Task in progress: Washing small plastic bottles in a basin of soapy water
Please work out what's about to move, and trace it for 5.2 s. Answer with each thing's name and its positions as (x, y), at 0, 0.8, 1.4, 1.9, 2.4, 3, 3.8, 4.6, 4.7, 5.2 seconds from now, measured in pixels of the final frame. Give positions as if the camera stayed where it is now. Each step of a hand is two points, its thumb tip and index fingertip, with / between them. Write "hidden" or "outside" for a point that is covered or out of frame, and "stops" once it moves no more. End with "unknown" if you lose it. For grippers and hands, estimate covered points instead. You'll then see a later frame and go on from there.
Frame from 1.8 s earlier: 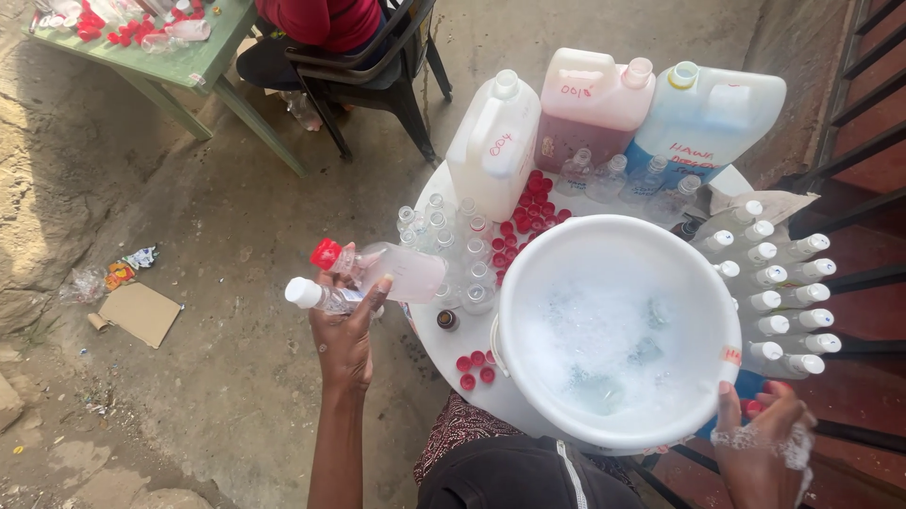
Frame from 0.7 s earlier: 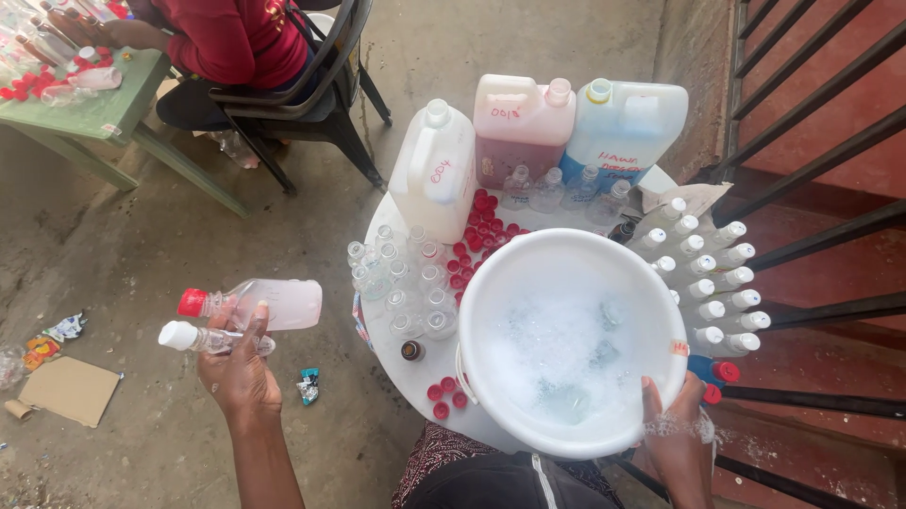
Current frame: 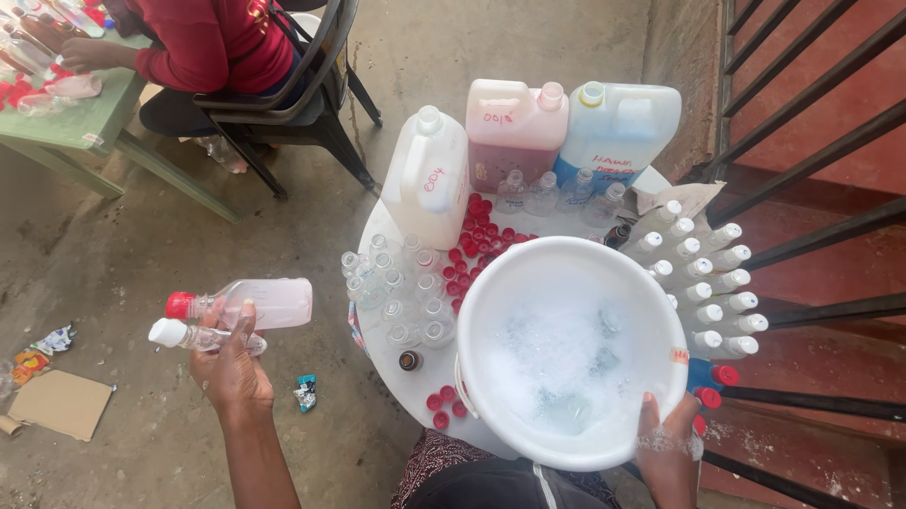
pair of capped plastic bottles (red cap and white cap): (235, 312) (179, 259) (185, 256) (195, 262) (198, 262) (201, 270) (214, 267) (241, 253) (242, 252) (202, 214)
left hand: (248, 307)/(221, 300) (196, 251)/(165, 252) (200, 249)/(171, 251) (209, 254)/(182, 255) (214, 255)/(187, 257) (217, 262)/(191, 265) (229, 260)/(205, 260) (248, 249)/(227, 243) (246, 247)/(228, 241) (209, 206)/(192, 211)

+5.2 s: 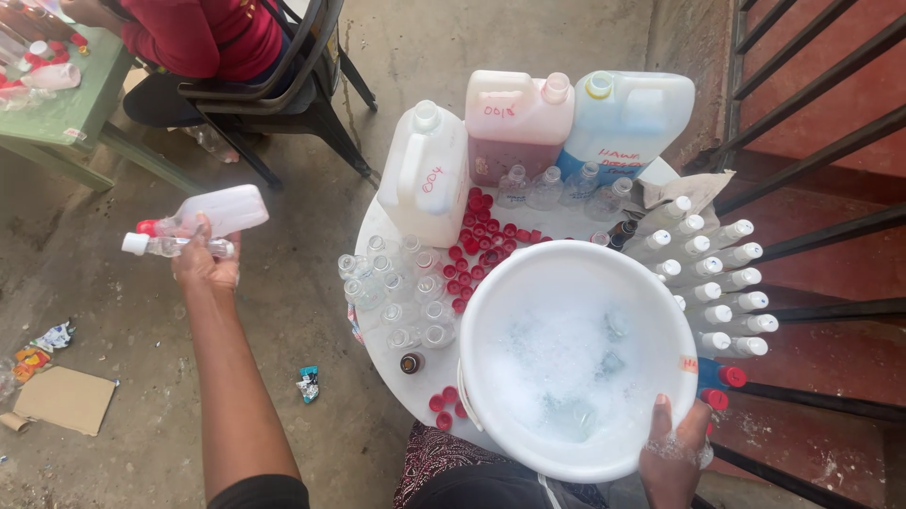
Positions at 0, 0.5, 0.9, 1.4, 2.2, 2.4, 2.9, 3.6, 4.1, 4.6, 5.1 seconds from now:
pair of capped plastic bottles (red cap and white cap): (198, 223) (178, 209) (199, 205) (177, 179) (175, 185) (179, 183) (178, 167) hidden hidden hidden hidden
left hand: (205, 215)/(187, 220) (191, 209)/(162, 213) (209, 201)/(172, 212) (186, 176)/(150, 187) (157, 203)/(164, 181) (166, 195)/(167, 173) (157, 168)/(151, 179) (244, 223)/(244, 223) (365, 219)/(347, 205) (546, 277)/(533, 260) (579, 330)/(566, 320)
right hand: (666, 399)/(682, 404) (669, 402)/(680, 403) (671, 405)/(684, 405) (674, 403)/(684, 416) (674, 399)/(681, 414) (673, 400)/(681, 417) (673, 396)/(680, 412) (669, 393)/(677, 409) (671, 394)/(678, 405) outside/(699, 508) (590, 451)/(595, 432)

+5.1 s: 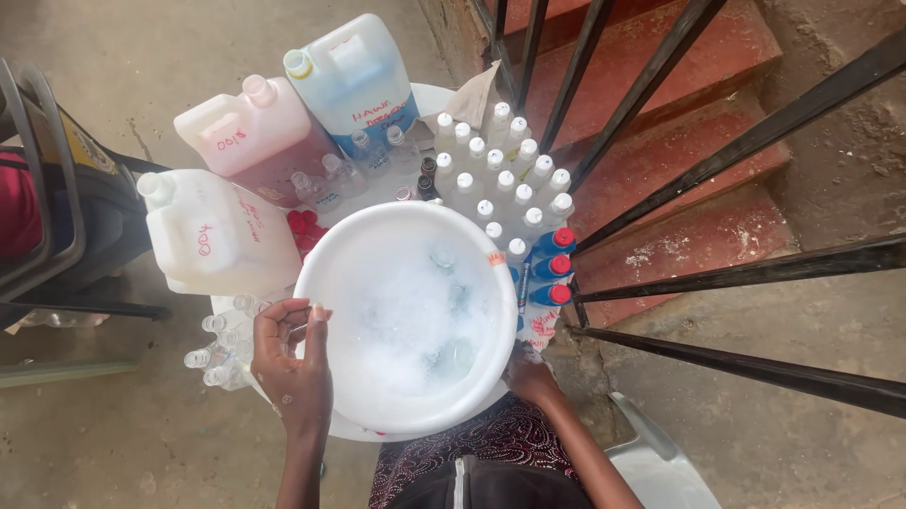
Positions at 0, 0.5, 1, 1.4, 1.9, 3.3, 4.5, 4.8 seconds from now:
grey washing rag: hidden (520, 393) (576, 339) (468, 313) hidden (397, 319) (391, 325) (380, 329)
clear uncapped plastic bottle: hidden hidden hidden hidden hidden (372, 347) (353, 316) (349, 311)
left hand: (316, 311)/(306, 308) (320, 331)/(314, 329) (477, 359)/(456, 335) (452, 382)/(442, 341) (434, 388)/(442, 352) (399, 350)/(396, 342) (303, 304)/(370, 285) (310, 306)/(371, 290)
right hand: (506, 368)/(507, 349) (513, 384)/(512, 373) (598, 341)/(587, 292) (460, 335)/(458, 275) (392, 291)/(384, 267) (391, 330)/(385, 304) (381, 314)/(390, 315) (374, 359)/(376, 324)

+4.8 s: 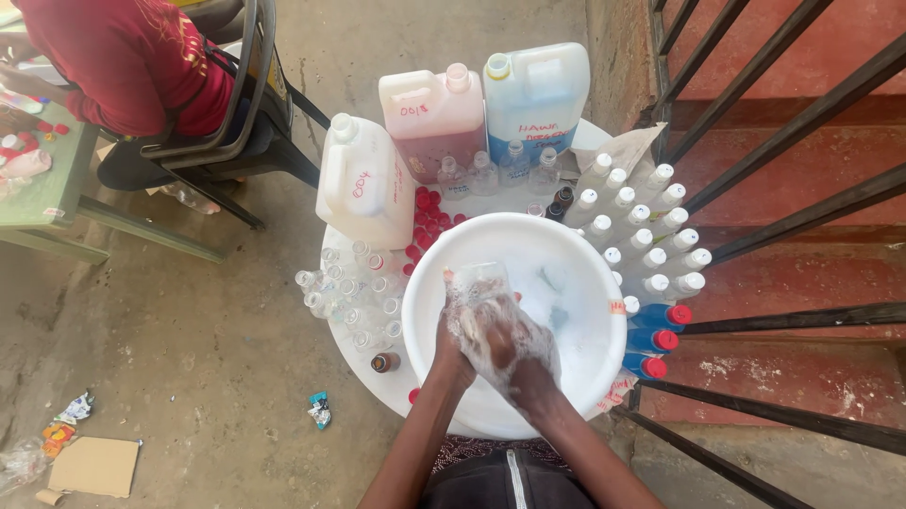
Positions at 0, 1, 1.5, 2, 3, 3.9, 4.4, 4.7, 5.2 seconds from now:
grey washing rag: (484, 320) (483, 305) (495, 296) (536, 279) (526, 337) (583, 337) (575, 333) stops
clear uncapped plastic bottle: (480, 291) (467, 300) (502, 261) (495, 335) (488, 333) (498, 304) (499, 302) (494, 300) (505, 309)
left hand: (454, 272)/(502, 282) (443, 277)/(469, 286) (488, 256)/(509, 268) (483, 302)/(513, 333) (507, 336)/(479, 325) (499, 336)/(501, 322) (498, 332)/(500, 320) (505, 320)/(493, 309) (515, 339)/(504, 311)
right hand: (469, 344)/(482, 314) (488, 312)/(483, 305) (506, 300)/(515, 293) (490, 288)/(510, 268) (517, 331)/(532, 324) (609, 349)/(602, 324) (596, 341)/(584, 313) (597, 341)/(590, 316) (592, 335)/(588, 315)

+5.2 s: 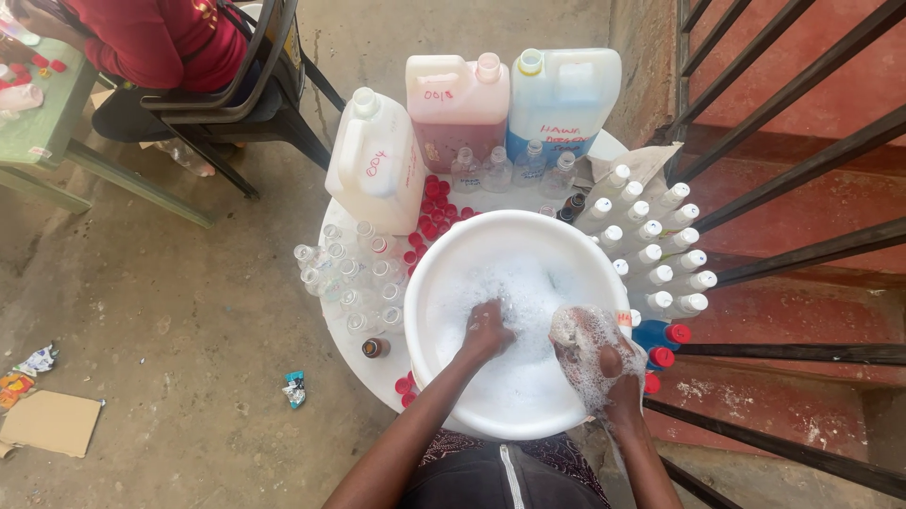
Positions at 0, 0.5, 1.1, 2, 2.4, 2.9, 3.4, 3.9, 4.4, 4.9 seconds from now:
clear uncapped plastic bottle: (503, 307) (520, 310) hidden hidden (518, 315) (517, 320) hidden hidden hidden (520, 318)
left hand: (510, 337)/(500, 309) (509, 337)/(514, 300) (511, 336)/(508, 338) (514, 330)/(503, 335) (512, 333)/(504, 336) (505, 339)/(503, 328) (506, 341)/(508, 340) stops
right hand: (593, 343)/(589, 322) (592, 338)/(579, 318) (571, 352)/(579, 343) (660, 379)/(655, 358) (599, 343)/(594, 325) (590, 340)/(586, 317) (608, 343)/(589, 319) (608, 347)/(597, 323) (578, 344)/(585, 321) (612, 349)/(604, 330)

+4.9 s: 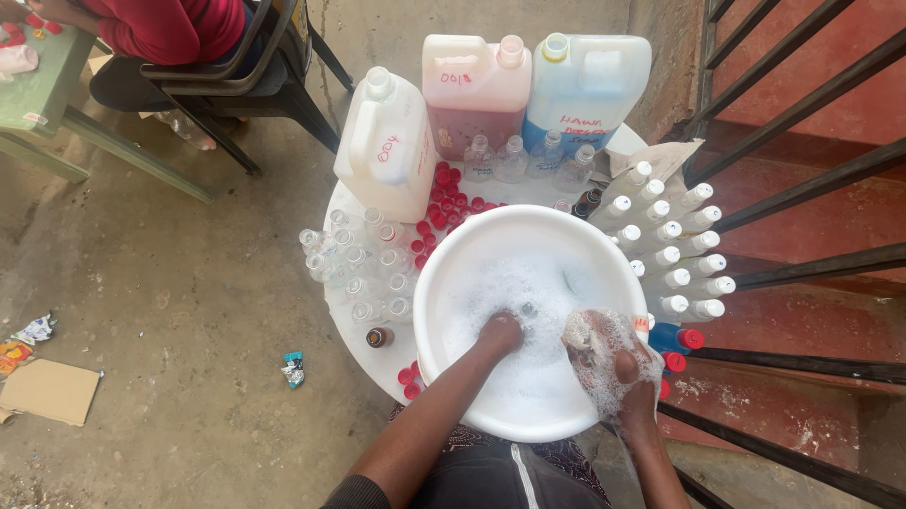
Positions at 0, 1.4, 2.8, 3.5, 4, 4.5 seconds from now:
grey washing rag: (586, 336) (586, 340) (584, 335) (590, 342) (564, 318) hidden
clear uncapped plastic bottle: (524, 312) (520, 317) (507, 335) (510, 344) (486, 341) (494, 342)
left hand: (512, 337)/(507, 337) (512, 345)/(505, 344) (542, 304)/(526, 311) (542, 362)/(531, 353) (509, 326)/(506, 334) (490, 303)/(500, 300)
right hand: (621, 353)/(612, 331) (618, 356)/(604, 329) (622, 345)/(587, 317) (603, 343)/(595, 311) (569, 315)/(569, 303) (510, 307)/(513, 311)

